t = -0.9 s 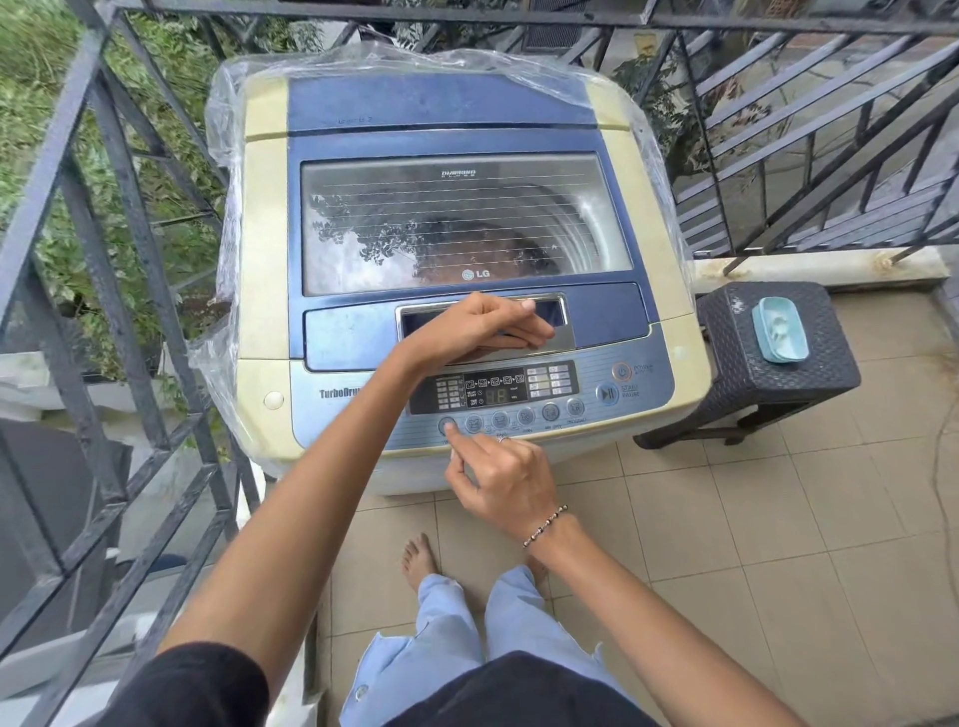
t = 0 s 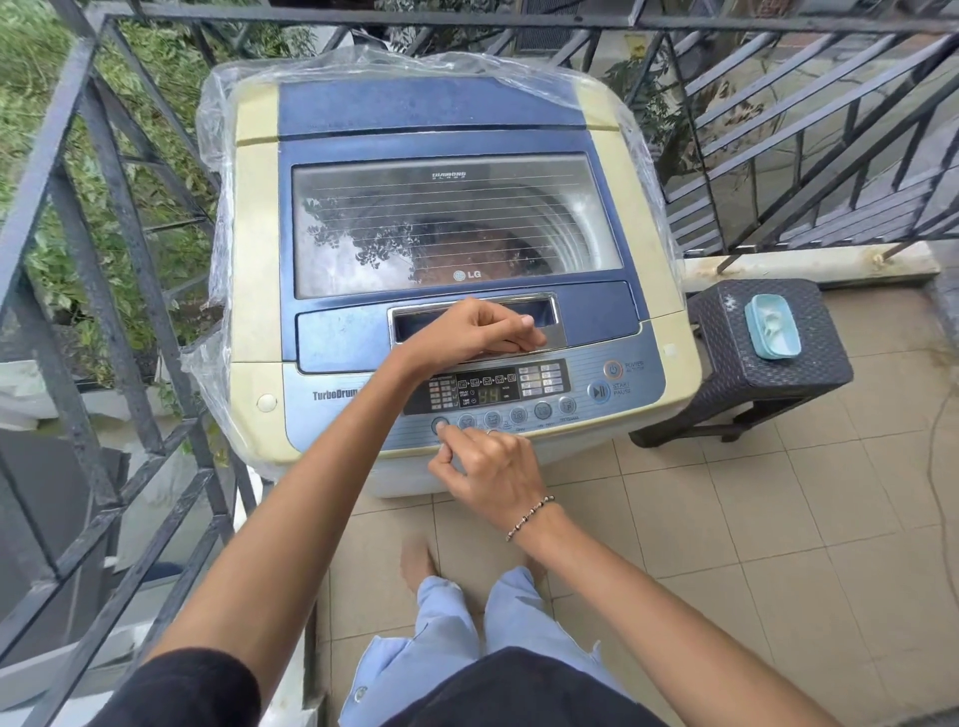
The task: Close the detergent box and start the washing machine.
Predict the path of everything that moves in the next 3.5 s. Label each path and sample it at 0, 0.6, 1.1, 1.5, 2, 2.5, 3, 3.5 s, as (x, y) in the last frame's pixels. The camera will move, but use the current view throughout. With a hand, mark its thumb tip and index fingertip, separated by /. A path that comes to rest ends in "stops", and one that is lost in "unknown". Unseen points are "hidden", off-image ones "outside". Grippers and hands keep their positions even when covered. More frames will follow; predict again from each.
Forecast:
right hand: (449, 443)/(442, 437) (484, 450)/(473, 428) (605, 415)/(596, 394) (608, 409)/(601, 390) (609, 402)/(598, 395) (606, 412)/(597, 393) (605, 417)/(601, 393) (600, 411)/(599, 381)

